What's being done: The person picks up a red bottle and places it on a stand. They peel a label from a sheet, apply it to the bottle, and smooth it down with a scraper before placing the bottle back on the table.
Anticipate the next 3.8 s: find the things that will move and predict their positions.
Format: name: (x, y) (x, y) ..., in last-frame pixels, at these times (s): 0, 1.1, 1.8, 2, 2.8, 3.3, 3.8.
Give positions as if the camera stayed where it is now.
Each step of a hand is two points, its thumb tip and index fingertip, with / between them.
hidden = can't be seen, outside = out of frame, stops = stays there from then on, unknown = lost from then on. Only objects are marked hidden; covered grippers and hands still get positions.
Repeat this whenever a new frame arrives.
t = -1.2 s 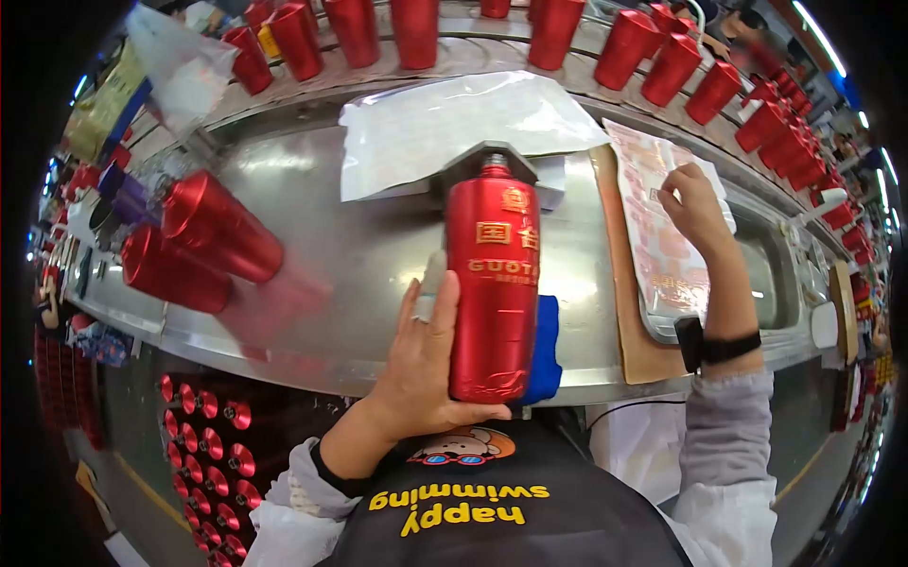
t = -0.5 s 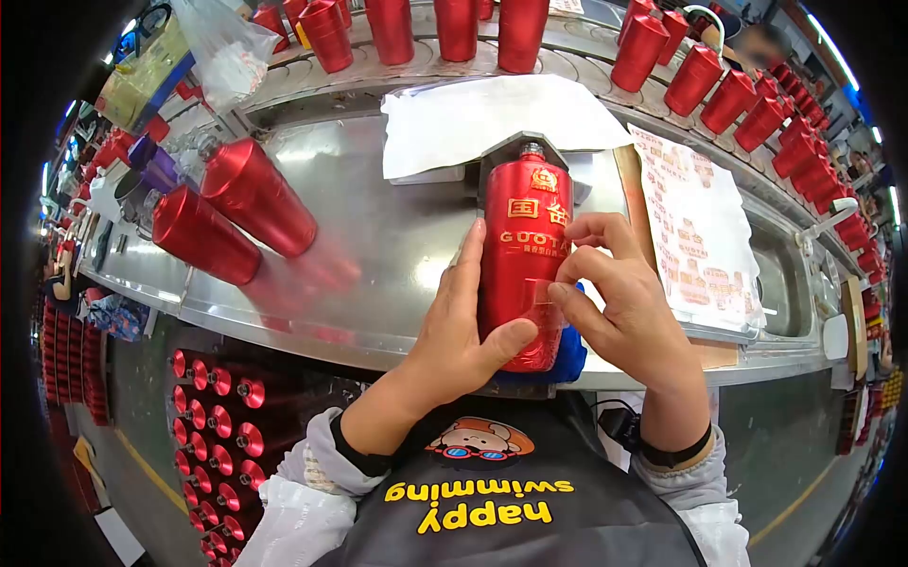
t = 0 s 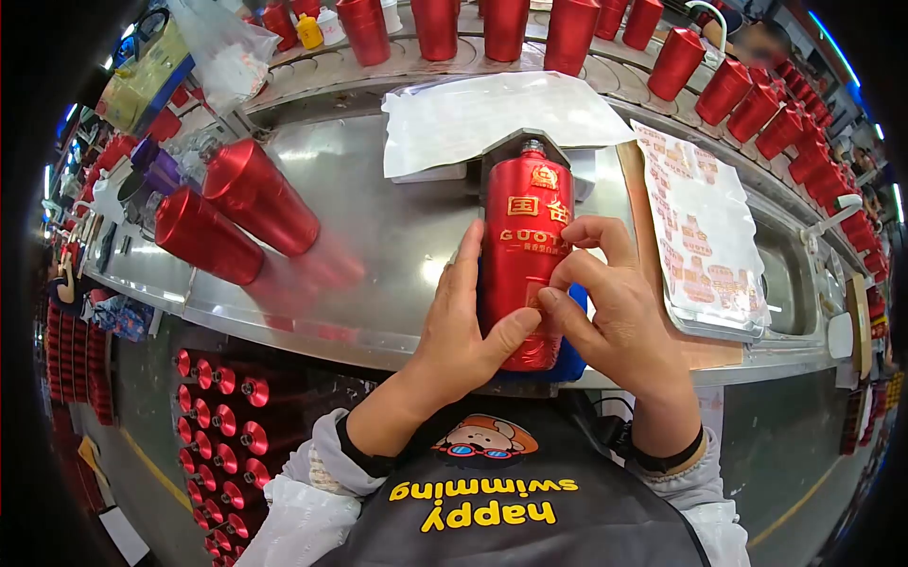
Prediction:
left hand: (535, 314)/(473, 227) (543, 277)/(478, 208) (543, 301)/(480, 214) (540, 292)/(482, 214) (503, 265)/(482, 212) (502, 267)/(486, 217) (508, 272)/(483, 217)
right hand: (549, 296)/(563, 286) (558, 302)/(573, 293) (545, 323)/(576, 295) (545, 327)/(577, 295) (533, 303)/(574, 289) (528, 299)/(574, 283) (534, 295)/(575, 283)

